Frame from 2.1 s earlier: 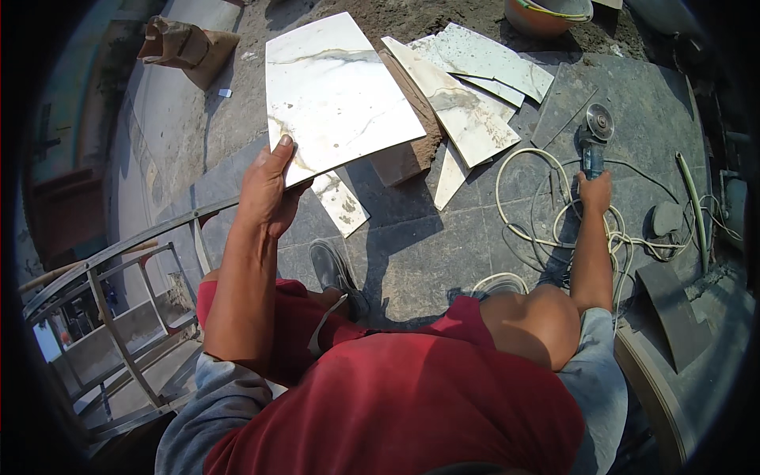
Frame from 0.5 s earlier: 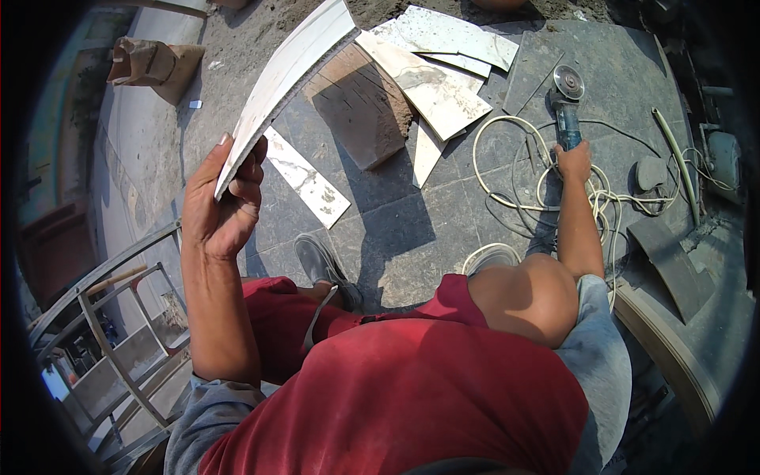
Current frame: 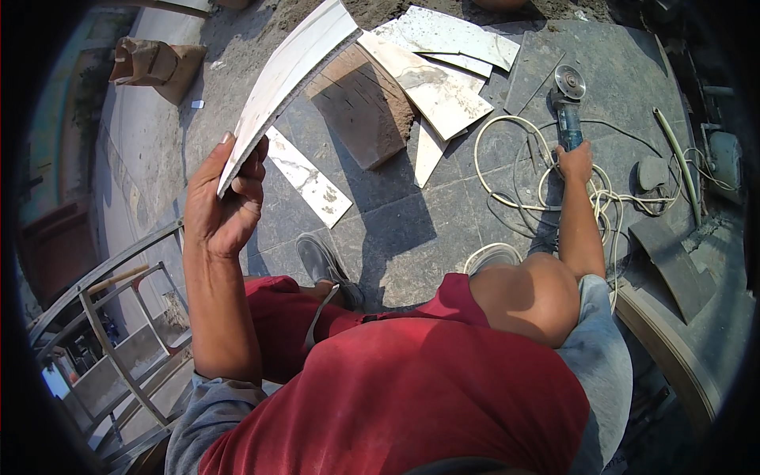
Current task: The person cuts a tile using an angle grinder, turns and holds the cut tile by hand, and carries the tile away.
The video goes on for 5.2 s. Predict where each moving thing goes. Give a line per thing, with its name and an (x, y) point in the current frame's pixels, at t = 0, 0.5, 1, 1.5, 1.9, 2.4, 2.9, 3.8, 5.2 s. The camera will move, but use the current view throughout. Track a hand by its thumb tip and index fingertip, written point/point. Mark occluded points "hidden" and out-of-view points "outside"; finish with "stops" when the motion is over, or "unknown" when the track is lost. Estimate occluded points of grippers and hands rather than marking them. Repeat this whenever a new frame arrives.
white marble-patterned tile: (285, 78) (299, 69) (305, 59) (329, 81) (343, 83) (336, 69) (336, 66) (339, 60) (352, 45)
left hand: (222, 137)/(252, 129) (236, 141)/(260, 134) (243, 149)/(279, 131) (243, 163)/(283, 148) (252, 161)/(294, 145) (258, 147)/(294, 134) (261, 141)/(293, 131) (272, 139)/(292, 123) (320, 127)/(319, 110)
right hand: (560, 148)/(586, 143) (560, 107)/(584, 100) (375, 122)/outside (404, 30)/outside (418, 29)/outside (444, 120)/(415, 39) (452, 95)/(430, 52) (450, 99)/(424, 71) (447, 84)/(428, 98)

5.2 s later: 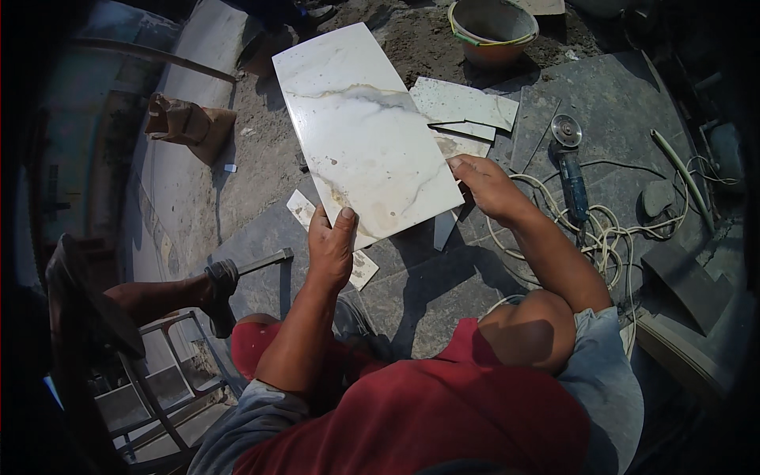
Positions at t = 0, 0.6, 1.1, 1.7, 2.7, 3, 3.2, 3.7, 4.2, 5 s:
white marble-patterned tile: (368, 133) (400, 128) (396, 26) outside hidden hidden hidden hidden hidden (84, 91)
left hand: (347, 207)/(346, 190) (392, 225)/(386, 207) (414, 241)/(441, 191) unknown
right hand: (450, 161)/(436, 173) (461, 154)/(443, 158) (560, 79)/(525, 90) unknown

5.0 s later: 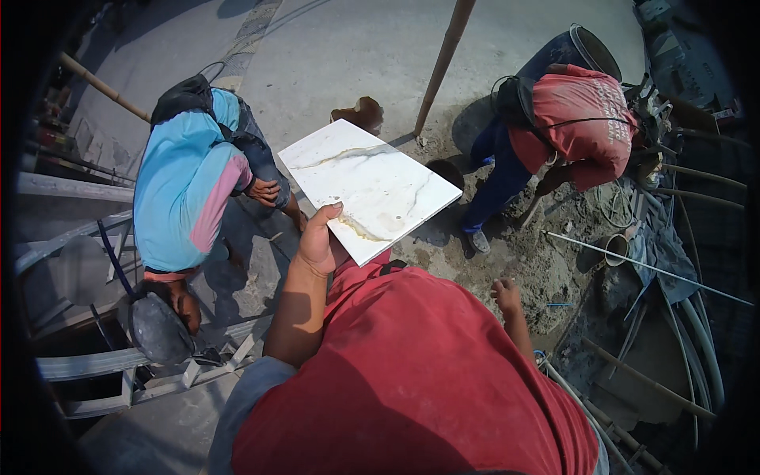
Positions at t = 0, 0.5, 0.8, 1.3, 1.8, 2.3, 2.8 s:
white marble-patterned tile: (368, 186) (322, 81) (324, 54) (319, 27) (313, 4) outside outside
left hand: (337, 205)/(358, 189) (301, 84)/(324, 87) (313, 65)/(325, 64) (315, 36)/(323, 32) (310, 3)/(317, 7) outside outside
right hand: (495, 280)/(496, 281) (433, 248)/(432, 254) (443, 164)/(443, 169) (458, 92)/(459, 96) (437, 84)/(438, 89) (443, 46)/(443, 49) (479, 41)/(480, 43)

